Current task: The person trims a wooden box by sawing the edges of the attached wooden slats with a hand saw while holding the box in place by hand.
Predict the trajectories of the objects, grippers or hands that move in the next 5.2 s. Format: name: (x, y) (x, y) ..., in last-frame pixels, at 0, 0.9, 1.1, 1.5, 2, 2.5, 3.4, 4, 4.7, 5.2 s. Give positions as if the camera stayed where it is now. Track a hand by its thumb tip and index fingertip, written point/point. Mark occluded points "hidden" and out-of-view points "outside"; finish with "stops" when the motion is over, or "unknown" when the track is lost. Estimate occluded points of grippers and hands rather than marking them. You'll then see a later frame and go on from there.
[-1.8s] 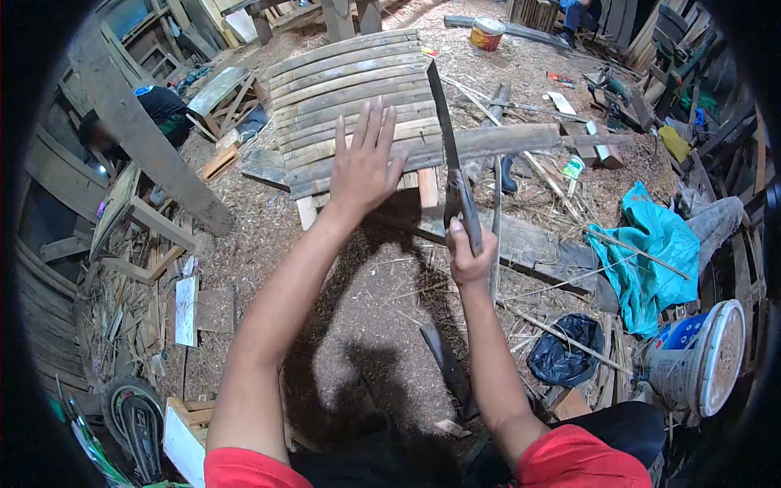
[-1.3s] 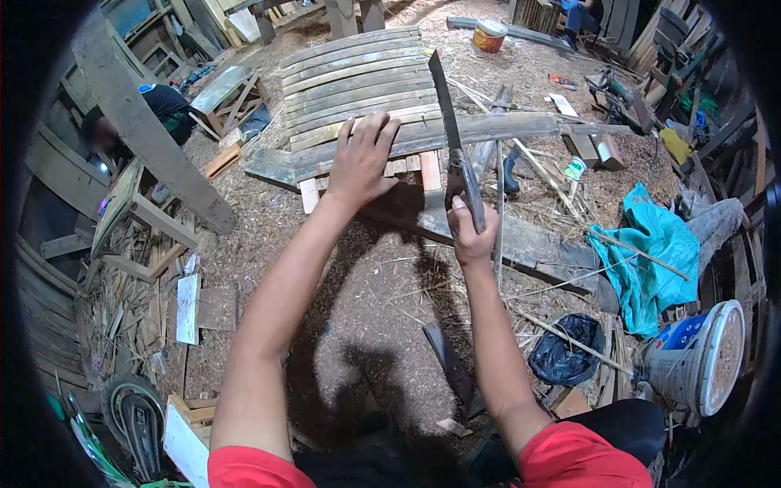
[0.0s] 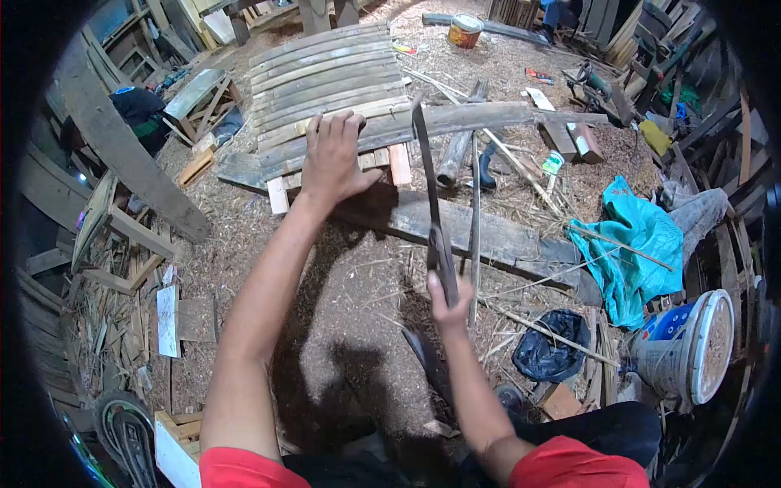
slatted wooden box: (331, 107) (329, 101) (328, 97) (324, 89) (324, 103) (313, 103) hidden hidden hidden hidden
hand saw: (434, 210) (468, 148) (451, 96) (452, 99) (467, 130) (511, 42) hidden hidden hidden hidden
left hand: (374, 170)/(360, 118) (381, 152)/(358, 105) (378, 151)/(357, 105) (349, 138)/(348, 102) (273, 141)/(271, 153) (242, 154)/(269, 204) unknown
right hand: (430, 275)/(432, 284) (431, 166)/(435, 177) (402, 135)/(418, 132) (398, 138)/(411, 133) (405, 172)/(414, 162) (461, 117)/(480, 124) unknown

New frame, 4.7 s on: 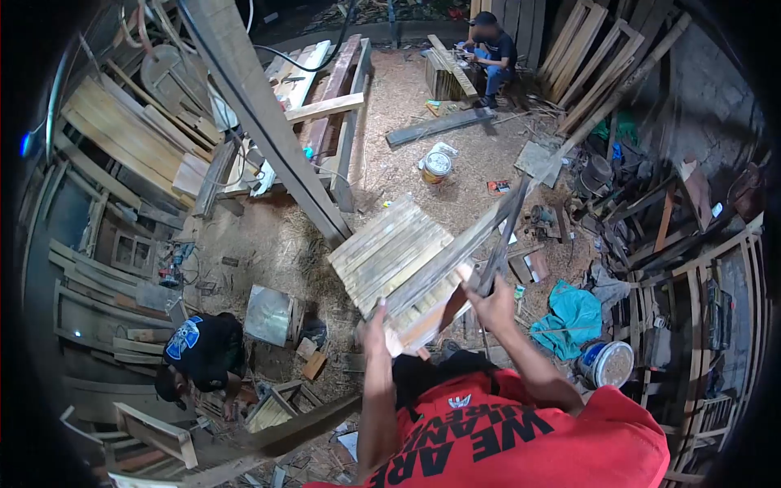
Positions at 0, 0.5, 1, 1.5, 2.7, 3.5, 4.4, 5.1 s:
slatted wooden box: (400, 268) (409, 178) (382, 145) (372, 108) (374, 57) (342, 36) (309, 59) (292, 85)
hand saw: (504, 238) (507, 174) (466, 124) (427, 72) (415, 40) (370, 19) (330, 38) (324, 65)
left hand: (383, 303)/(380, 304) (386, 198)/(385, 200) (355, 161)/(360, 166) (354, 124)/(352, 130) (370, 68)/(367, 73) (337, 44)/(335, 51) (314, 66)/(311, 77) (289, 88)/(284, 99)
right hand: (464, 287)/(480, 278) (463, 204)/(481, 206) (426, 157)/(443, 157) (407, 98)/(418, 96) (406, 51)/(411, 52) (365, 27)/(369, 28) (332, 46)/(333, 46) (326, 75)/(327, 74)

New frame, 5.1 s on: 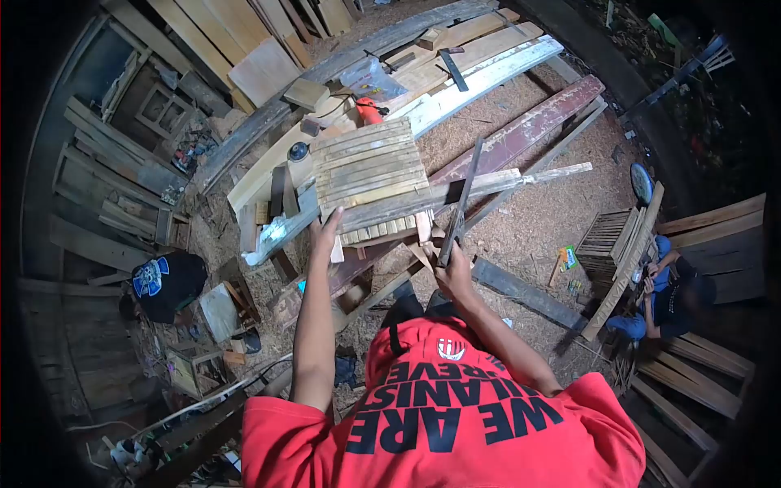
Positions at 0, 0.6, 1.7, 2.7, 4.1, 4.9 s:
hand saw: (461, 207) (446, 226) (451, 242) (440, 216) (449, 224) (458, 177)
left hand: (344, 207)/(330, 201) (408, 188)/(384, 161) (411, 186)/(390, 161) (407, 187)/(388, 163) (411, 180)/(390, 161) (353, 212)/(334, 225)
right hand: (431, 254)/(439, 245) (447, 269)/(454, 283) (456, 284)/(455, 296) (444, 258)/(446, 270) (453, 269)/(459, 278) (441, 220)/(443, 211)

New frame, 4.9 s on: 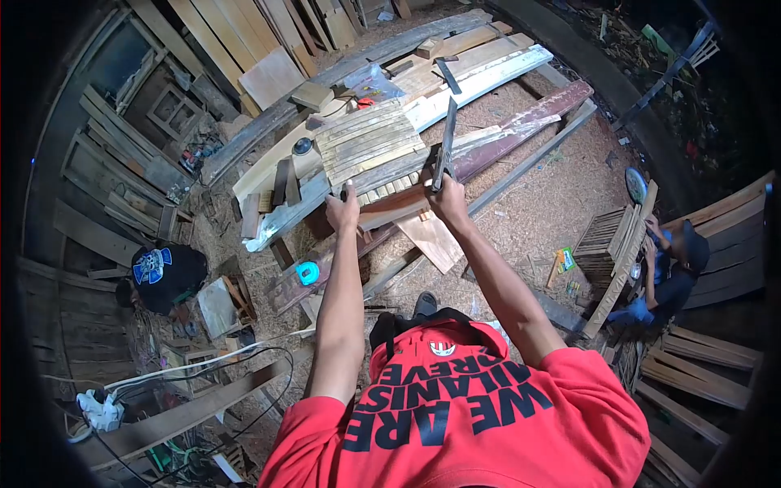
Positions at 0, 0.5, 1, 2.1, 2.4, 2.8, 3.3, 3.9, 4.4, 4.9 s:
slatted wooden box: (376, 159) (404, 156) (402, 169) (395, 172) (398, 172) (400, 172) (393, 175) (404, 174) (389, 180) (385, 171)
hand saw: (445, 146) (477, 157) (473, 179) (455, 208) (456, 230) (455, 237) (444, 217) (457, 203) (445, 203) (438, 187)
left hand: (351, 182)/(332, 198) (377, 176)/(357, 188) (366, 183)/(345, 192) (426, 190)/(414, 162) (425, 190)/(414, 161) (424, 191)/(414, 162) (410, 204)/(403, 173) (403, 180)/(379, 156) (360, 193)/(341, 202) (355, 177)/(341, 179)
right hand: (430, 186)/(432, 178) (455, 195)/(463, 188) (441, 218)/(450, 211) (458, 249)/(452, 264) (460, 268)/(453, 276) (453, 277)/(449, 286) (442, 256)/(439, 264) (454, 241)/(455, 253) (442, 245)/(445, 250) (430, 218)/(434, 225)

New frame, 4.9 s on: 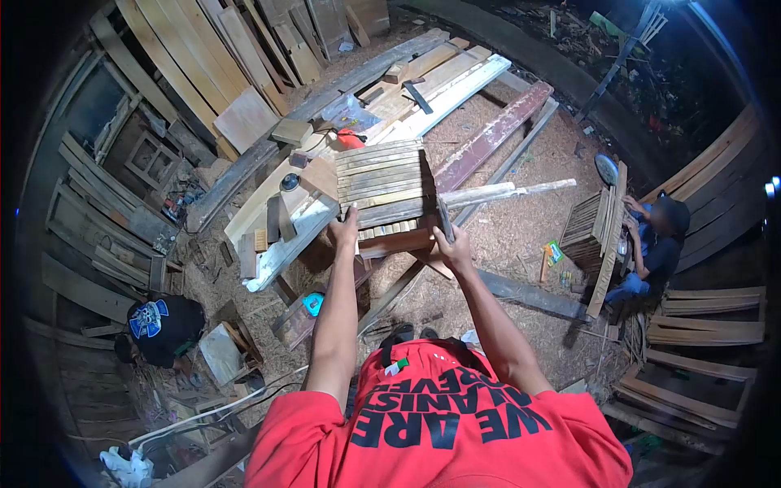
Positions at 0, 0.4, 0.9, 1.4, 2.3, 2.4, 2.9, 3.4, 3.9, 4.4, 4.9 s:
slatted wooden box: (384, 193) (358, 187) (356, 181) stops
hand saw: (437, 199) (406, 175) (420, 202) (426, 220) (428, 215) (415, 187) (413, 186) (418, 194) (425, 214) (426, 221) (419, 187)
left hand: (355, 203)/(340, 207) (329, 199)/(323, 220) (386, 181)/(369, 164) stops
right hand: (435, 228)/(438, 234) (407, 202)/(412, 210) (424, 237)/(427, 249) (433, 259)/(437, 270) (433, 252)/(434, 260) (422, 217)/(427, 227) (418, 217)/(423, 225) (426, 223)/(427, 231) (433, 253)/(434, 258) (434, 254)/(433, 261) (427, 213)/(433, 225)

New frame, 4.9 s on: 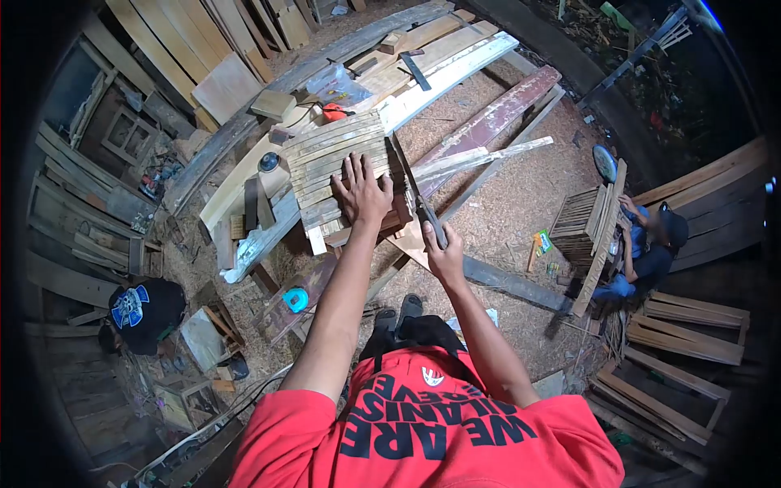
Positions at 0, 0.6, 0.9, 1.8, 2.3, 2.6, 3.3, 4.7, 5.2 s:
hand saw: (416, 193) (419, 184) (433, 212) (429, 205) (421, 180) (436, 210) (434, 209) (438, 211) (426, 195)
right hand: (424, 225)/(430, 238) (431, 213)/(433, 223) (447, 242)/(446, 250) (437, 233)/(437, 239) (431, 205)/(432, 213) (449, 241)/(447, 247) (444, 238)/(442, 234) (448, 247)/(447, 255) (435, 224)/(436, 232)

